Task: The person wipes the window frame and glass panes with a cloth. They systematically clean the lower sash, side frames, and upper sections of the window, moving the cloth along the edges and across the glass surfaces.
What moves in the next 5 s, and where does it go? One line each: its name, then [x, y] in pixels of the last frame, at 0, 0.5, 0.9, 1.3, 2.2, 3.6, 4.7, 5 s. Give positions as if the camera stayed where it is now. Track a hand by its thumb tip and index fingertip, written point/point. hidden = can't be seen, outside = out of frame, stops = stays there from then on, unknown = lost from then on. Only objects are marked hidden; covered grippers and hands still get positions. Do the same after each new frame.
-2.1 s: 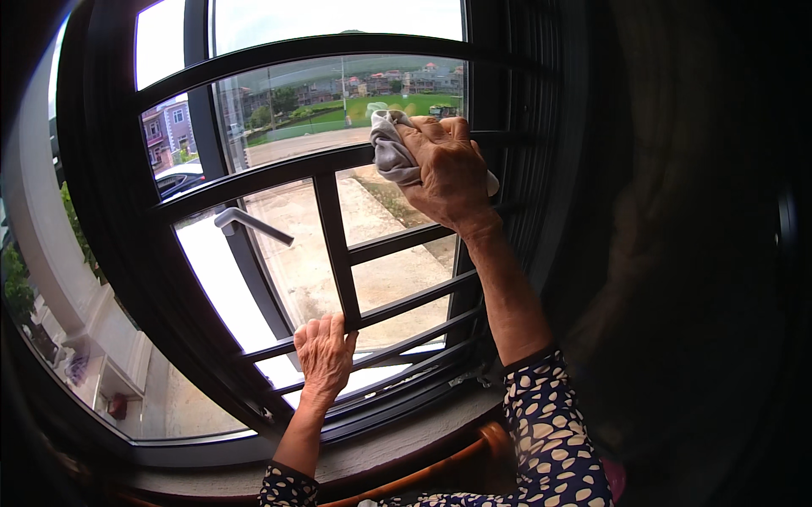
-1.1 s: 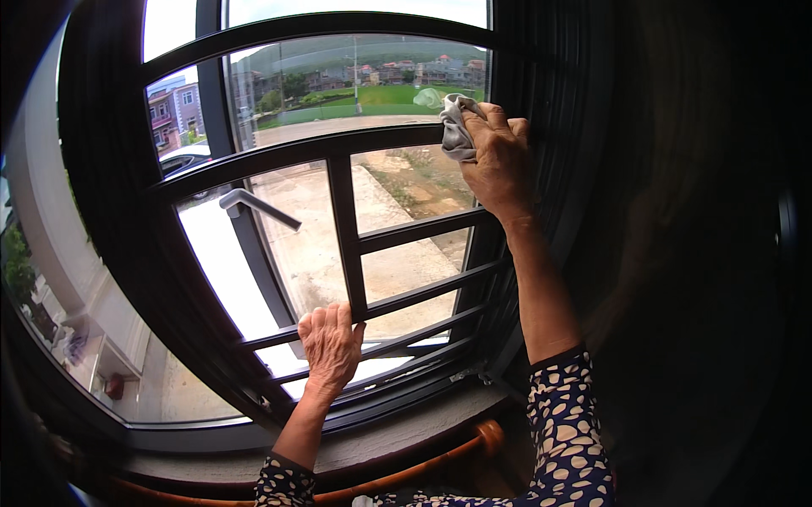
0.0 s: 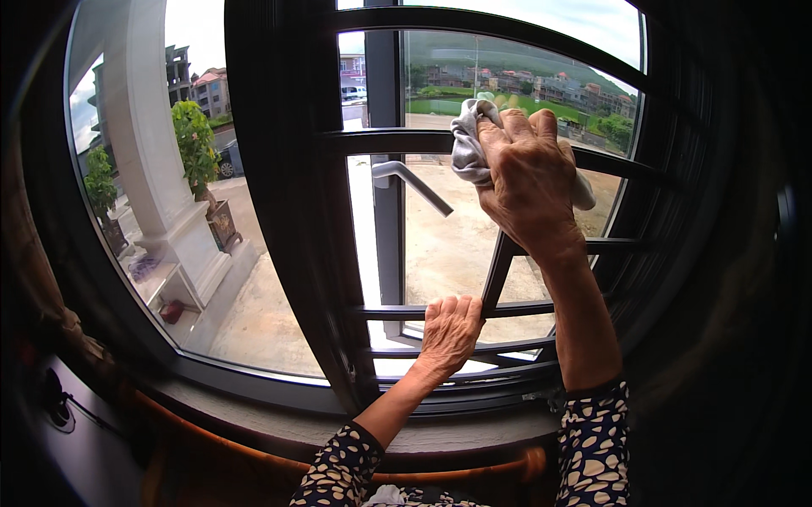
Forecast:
light grey cleaning cloth: [482, 143] [362, 148] [512, 146] [495, 237] [527, 239] [337, 177] [348, 140] [449, 137]
left hand: [482, 320]/[477, 304] [481, 322]/[480, 302] [474, 325]/[475, 293] [470, 330]/[473, 290] [465, 336]/[471, 291] [309, 279]/[271, 256] [329, 286]/[286, 260] [332, 288]/[287, 261]
right hand: [481, 172]/[486, 126] [361, 161]/[350, 124] [503, 176]/[507, 120] [492, 244]/[493, 219] [512, 251]/[546, 210] [328, 206]/[338, 158] [347, 158]/[349, 116] [444, 154]/[458, 115]

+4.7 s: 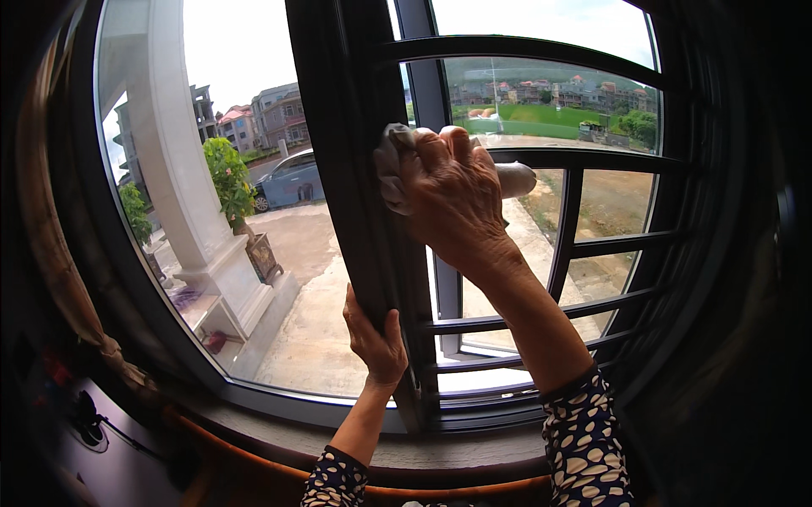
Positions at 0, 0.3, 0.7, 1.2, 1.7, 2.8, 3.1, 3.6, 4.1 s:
light grey cleaning cloth: [409, 169] [499, 159] [426, 81] [460, 54] [492, 52] [549, 59] [560, 57] [662, 85] [689, 92]
left hand: [395, 309]/[350, 286] [398, 310]/[352, 287] [399, 269]/[371, 242] [393, 273]/[374, 249] [391, 272]/[372, 248] [387, 273]/[368, 248] [374, 273]/[355, 250] [362, 276]/[343, 254] [359, 276]/[339, 256]
right hand: [409, 185]/[408, 145] [497, 175]/[505, 138] [434, 98]/[430, 55] [458, 66]/[464, 29] [487, 66]/[490, 31] [548, 76]/[552, 41] [553, 66]/[563, 33] [651, 90]/[663, 67] [691, 98]/[697, 94]

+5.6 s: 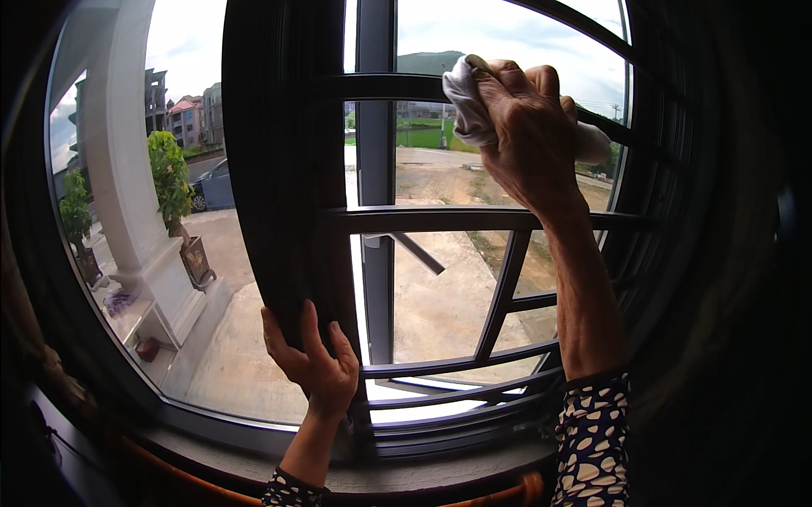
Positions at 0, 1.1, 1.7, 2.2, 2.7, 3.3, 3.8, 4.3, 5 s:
light grey cleaning cloth: [477, 103] [353, 357] [316, 377] [319, 472] [274, 439] [285, 344] [264, 298] [267, 303] [275, 336]
left hand: [329, 326]/[305, 304] [338, 417]/[298, 364] [323, 474]/[321, 461] [312, 474]/[312, 460] [278, 435]/[261, 423] [316, 341]/[305, 342] [296, 305]/[284, 286] [304, 310]/[289, 288] [304, 335]/[297, 317]
right hand: [475, 117]/[471, 76] [345, 376]/[348, 353] [309, 393]/[301, 378] [329, 474]/[324, 464] [312, 431]/[301, 399] [310, 365]/[320, 331] [312, 364]/[317, 332] [321, 364]/[320, 335] [315, 364]/[315, 336]

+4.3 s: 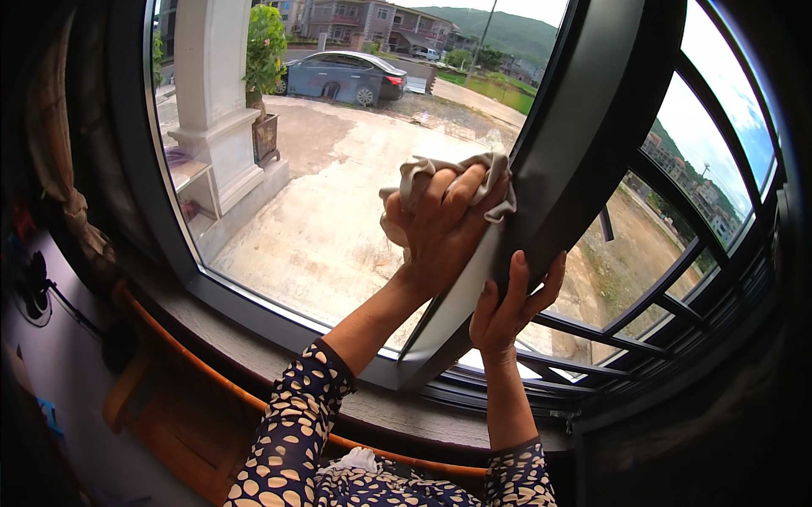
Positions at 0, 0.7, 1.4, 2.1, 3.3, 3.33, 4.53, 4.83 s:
light grey cleaning cloth: [452, 190] [432, 232] [456, 80] [473, 117] [444, 57] [444, 47] [406, 74] [399, 34]
left hand: [493, 215]/[497, 184] [466, 242]/[475, 220] [499, 95]/[500, 58] [516, 132]/[527, 104] [486, 75]/[496, 43] [486, 64]/[494, 31] [440, 83]/[440, 58] [433, 38]/[427, 10]

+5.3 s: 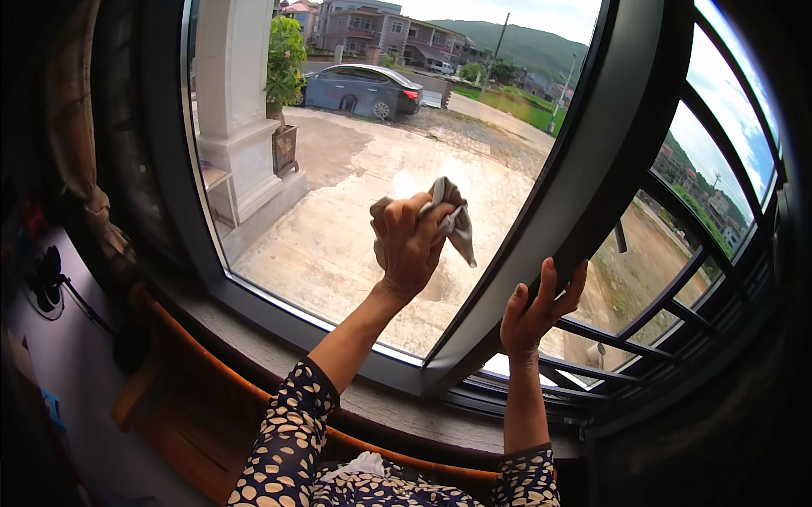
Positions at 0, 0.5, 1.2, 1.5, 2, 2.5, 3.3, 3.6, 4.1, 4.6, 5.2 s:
light grey cleaning cloth: [431, 218] [422, 118] [454, 191] [451, 275] [499, 187] [465, 255] [429, 168] [382, 85] [429, 238] [340, 150] [435, 247]
left hand: [452, 224]/[448, 206] [446, 132]/[440, 107] [476, 201]/[474, 183] [473, 276]/[479, 269] [525, 195]/[528, 171] [492, 270]/[495, 254] [454, 178]/[450, 160] [400, 96]/[381, 66] [444, 237]/[446, 228] [351, 156]/[336, 142] [458, 253]/[452, 236]

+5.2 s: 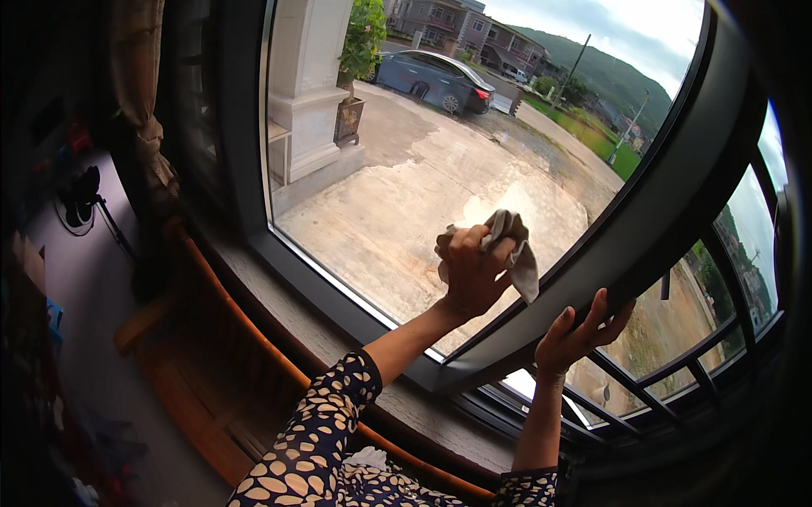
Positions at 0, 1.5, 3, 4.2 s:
light grey cleaning cloth: [495, 248] [490, 244] [490, 232] [450, 218]
left hand: [514, 260]/[515, 242] [519, 265]/[508, 233] [531, 245]/[508, 221] [481, 225]/[465, 208]
right hand: [573, 311]/[607, 288] [579, 313]/[614, 291] [584, 314]/[619, 291] [586, 320]/[627, 295]

